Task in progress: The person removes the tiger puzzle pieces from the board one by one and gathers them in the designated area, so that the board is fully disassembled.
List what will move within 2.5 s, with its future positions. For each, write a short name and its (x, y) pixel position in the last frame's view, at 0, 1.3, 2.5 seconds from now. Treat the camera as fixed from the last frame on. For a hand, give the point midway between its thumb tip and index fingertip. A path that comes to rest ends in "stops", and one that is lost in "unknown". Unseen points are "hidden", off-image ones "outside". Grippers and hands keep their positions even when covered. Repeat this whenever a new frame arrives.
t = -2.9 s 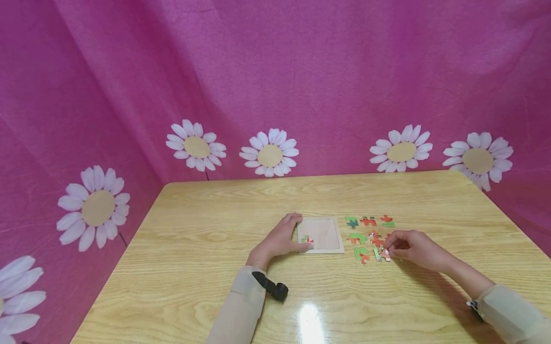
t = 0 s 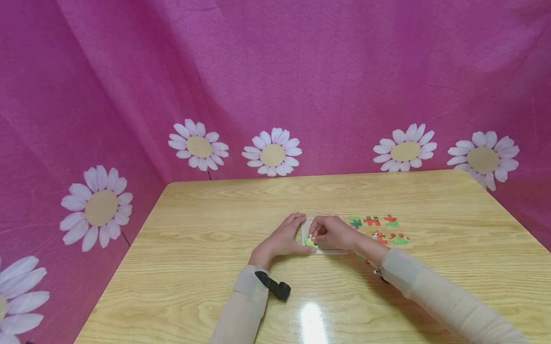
green and orange puzzle piece: (312, 242) (351, 244) (401, 253)
right hand: (314, 234) (352, 234) (399, 241)

